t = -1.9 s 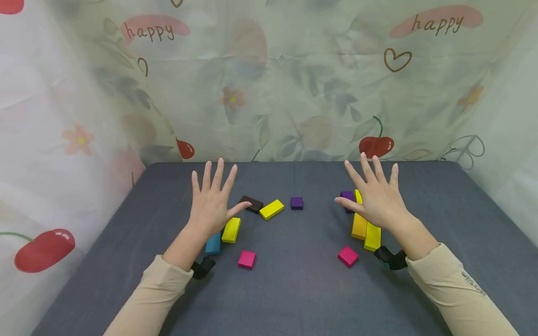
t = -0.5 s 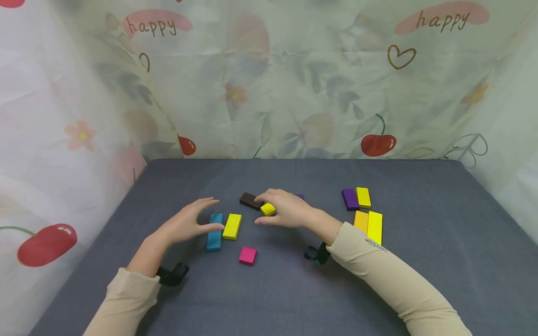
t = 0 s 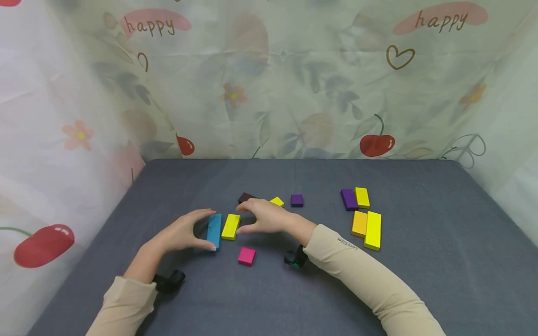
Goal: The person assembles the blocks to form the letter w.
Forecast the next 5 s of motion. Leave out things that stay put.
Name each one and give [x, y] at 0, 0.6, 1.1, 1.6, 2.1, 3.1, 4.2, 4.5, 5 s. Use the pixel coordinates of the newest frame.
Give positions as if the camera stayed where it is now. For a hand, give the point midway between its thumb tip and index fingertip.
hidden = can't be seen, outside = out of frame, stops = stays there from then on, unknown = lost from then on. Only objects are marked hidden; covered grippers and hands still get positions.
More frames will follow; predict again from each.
long blue block: [214, 231] [214, 232] [215, 231] [222, 229] [228, 230] [239, 228] stops
yellow rectangular block: [230, 227] [230, 227] [231, 227] [236, 220] [240, 211] [238, 199] [234, 201] stops
left hand: [218, 226] [217, 230] [219, 230] [226, 229] [232, 230] [243, 229] stops
right hand: [239, 220] [234, 223] [234, 224] [239, 217] [242, 209] [240, 197] stops

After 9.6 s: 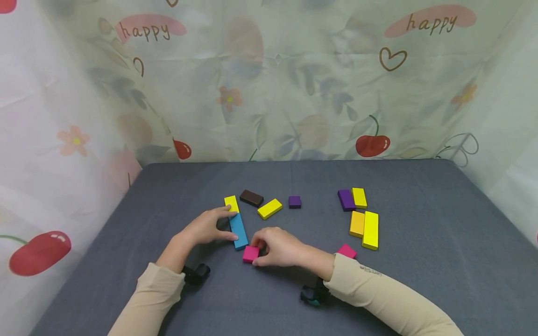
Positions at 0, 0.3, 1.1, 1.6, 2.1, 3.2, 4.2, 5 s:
right hand: [254, 253] [257, 249] [257, 249] [257, 249] [256, 249] [272, 205] [269, 209] [269, 210]

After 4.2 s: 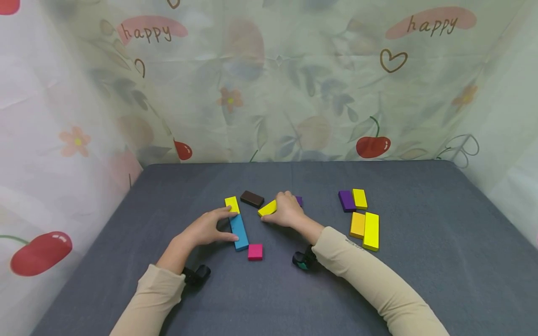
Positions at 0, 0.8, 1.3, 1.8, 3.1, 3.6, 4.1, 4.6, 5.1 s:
yellow rectangular block: [269, 209] [270, 212] [271, 219] [273, 226] [272, 235] stops
right hand: [269, 210] [270, 211] [270, 217] [272, 224] [271, 233] [271, 233] [270, 233] [270, 232] [270, 221]

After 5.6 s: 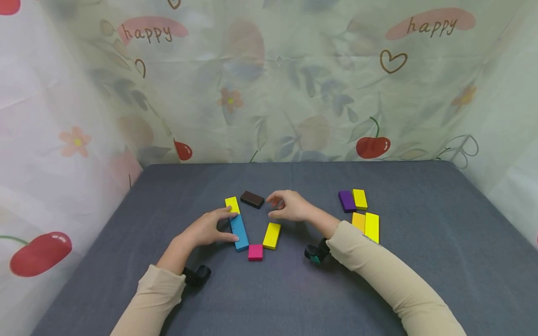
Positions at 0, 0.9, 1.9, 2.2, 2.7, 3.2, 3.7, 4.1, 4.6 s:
dark brown block: [252, 199] [252, 199] [255, 200] [258, 198] [265, 199] [271, 200] [276, 204] [276, 207] [278, 210]
right hand: [268, 208] [260, 200] [261, 201] [265, 199] [271, 199] [278, 200] [282, 203] stops

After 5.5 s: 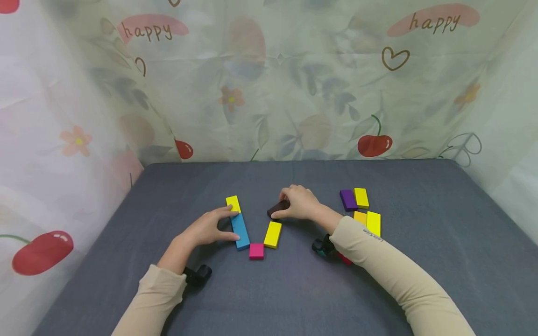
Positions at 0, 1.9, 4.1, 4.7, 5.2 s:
right hand: [277, 207] [277, 206] [276, 209] [276, 209] [289, 198]

